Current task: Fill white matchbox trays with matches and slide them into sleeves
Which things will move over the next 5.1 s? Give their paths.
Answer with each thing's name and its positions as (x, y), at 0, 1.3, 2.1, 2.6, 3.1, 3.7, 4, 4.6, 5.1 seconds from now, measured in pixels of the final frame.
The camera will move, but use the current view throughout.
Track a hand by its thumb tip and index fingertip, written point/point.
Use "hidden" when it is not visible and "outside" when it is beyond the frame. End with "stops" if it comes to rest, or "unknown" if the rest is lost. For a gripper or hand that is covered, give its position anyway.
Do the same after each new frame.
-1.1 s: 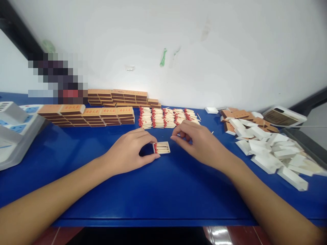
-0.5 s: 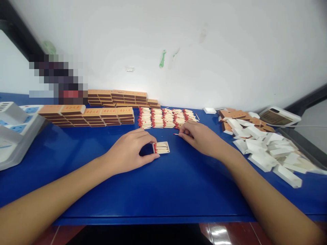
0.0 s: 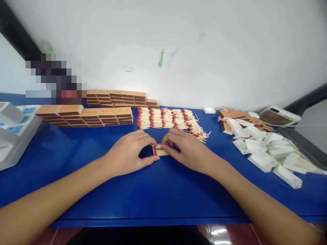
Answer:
small bunch of matches: hidden hidden (202, 139) (200, 140) (199, 139) (163, 149) (163, 150) hidden hidden
left hand: (159, 156)/(156, 148) (159, 156)/(157, 149) (159, 157)/(158, 152) (159, 157)/(160, 148) (158, 156)/(160, 145) (159, 159)/(162, 140) stops
right hand: (165, 146)/(164, 147) (187, 140)/(191, 145) (210, 135)/(213, 138) (201, 142)/(204, 145) (202, 141)/(205, 145) (169, 147)/(167, 148) (174, 146)/(173, 149) (161, 153)/(163, 154) (160, 152)/(161, 153)

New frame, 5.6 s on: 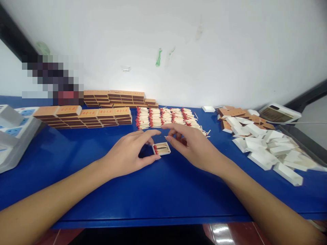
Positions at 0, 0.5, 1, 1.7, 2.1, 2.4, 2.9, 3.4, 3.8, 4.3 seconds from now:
white matchbox tray filled with matches: (161, 149) (162, 143) (161, 146) (160, 147) (159, 150) (157, 148) (153, 139) (153, 133) (152, 130) (154, 136)
orange matchbox sleeve: (150, 101) (150, 101) (150, 101) (150, 101) (150, 101) (147, 100) (173, 98) (167, 126) (166, 126) (155, 135)
left hand: (158, 156)/(160, 134) (157, 151)/(157, 125) (158, 152)/(158, 145) (157, 154)/(159, 147) (156, 156)/(159, 144) (153, 155)/(155, 140) (149, 144)/(148, 138) (149, 140)/(147, 129) (149, 138)/(147, 127) (154, 148)/(152, 128)
right hand: (168, 138)/(161, 134) (162, 136)/(162, 136) (202, 134)/(203, 137) (215, 111)/(216, 115) (171, 100)/(174, 106) (149, 100)/(155, 100) (172, 96)/(179, 102) (169, 121)/(174, 127) (168, 121)/(175, 128) (160, 129)/(149, 126)

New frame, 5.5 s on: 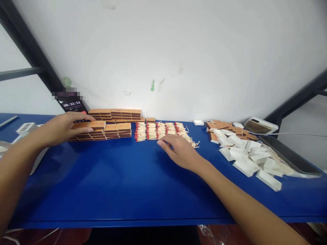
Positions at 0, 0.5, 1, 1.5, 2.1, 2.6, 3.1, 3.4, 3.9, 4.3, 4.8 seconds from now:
white matchbox tray: (199, 122) (199, 122) (199, 122) (196, 122) (178, 129) (155, 159) (153, 154) (153, 153) (152, 156) (153, 159) (154, 159)
left hand: (95, 128)/(93, 120) (99, 129)/(94, 119) (102, 124)/(94, 112) (144, 147)/(144, 147) (146, 151)/(149, 147) (153, 165)/(155, 155) (153, 163)/(155, 149) (153, 162)/(155, 149) (152, 160)/(154, 146) (153, 167)/(152, 155) (153, 166)/(151, 159)
right hand: (159, 142)/(163, 149) (158, 144)/(160, 149) (177, 127)/(178, 134) (196, 123)/(198, 124) (183, 134)/(181, 135) (168, 159)/(162, 162) (162, 162)/(158, 160) (163, 152)/(159, 152) (159, 154)/(156, 155) (188, 140)/(188, 141) (196, 150)/(199, 152)

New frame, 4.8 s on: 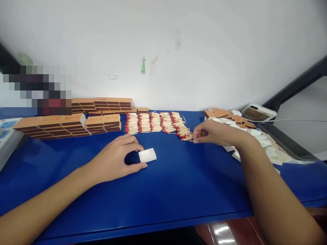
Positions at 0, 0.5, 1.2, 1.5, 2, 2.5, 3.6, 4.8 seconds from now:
red-tipped match: (189, 140) (187, 141) (173, 148) (157, 154) (154, 158) (152, 159) hidden hidden
left hand: (146, 164)/(144, 155) (146, 164)/(146, 155) (148, 163)/(148, 154) (151, 162)/(151, 154) stops
right hand: (194, 142)/(197, 144) (187, 142)/(189, 141) (176, 149)/(180, 151) (163, 154)/(163, 156) (160, 157)/(160, 160) (163, 145)/(163, 148) (162, 149)/(163, 151) (163, 148)/(163, 151)

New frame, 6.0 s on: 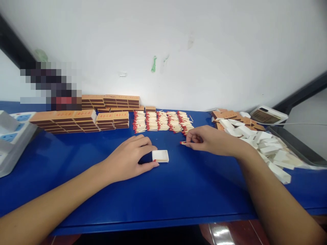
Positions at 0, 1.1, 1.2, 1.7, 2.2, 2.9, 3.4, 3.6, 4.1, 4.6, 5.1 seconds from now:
small bunch of matches: (185, 144) (163, 158) (163, 158) (163, 157) (161, 158) hidden hidden hidden hidden hidden hidden
red-tipped match: hidden hidden hidden hidden (186, 144) (178, 147) (162, 157) (162, 157) (163, 158) hidden hidden
right hand: (183, 146)/(192, 147) (165, 158)/(170, 159) (165, 158)/(170, 159) (163, 155)/(167, 156) (182, 135)/(185, 138) (180, 149)/(183, 151) (165, 157)/(168, 159) (165, 156)/(167, 159) (166, 154)/(167, 158) (175, 145)/(172, 148) (174, 144)/(177, 147)

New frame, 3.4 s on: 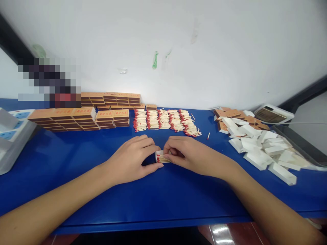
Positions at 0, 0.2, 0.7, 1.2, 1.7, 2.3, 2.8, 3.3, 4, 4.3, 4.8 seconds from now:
red-tipped match: (178, 141) (178, 141) (178, 141) (178, 141) (171, 142) (161, 155) (161, 155) (161, 155) hidden hidden hidden
red-tipped match: (208, 136) (208, 136) (208, 136) (208, 136) (208, 136) (208, 136) (207, 138) (195, 142) (165, 154) (164, 155) hidden
right hand: (166, 156)/(169, 159) (166, 155)/(169, 158) (168, 153)/(168, 157) (177, 144)/(174, 147) (175, 142)/(179, 146) (208, 130)/(208, 129) (202, 143)/(206, 145) (196, 143)/(201, 146) (172, 154)/(171, 155) (166, 155)/(167, 157) (202, 131)/(199, 131)

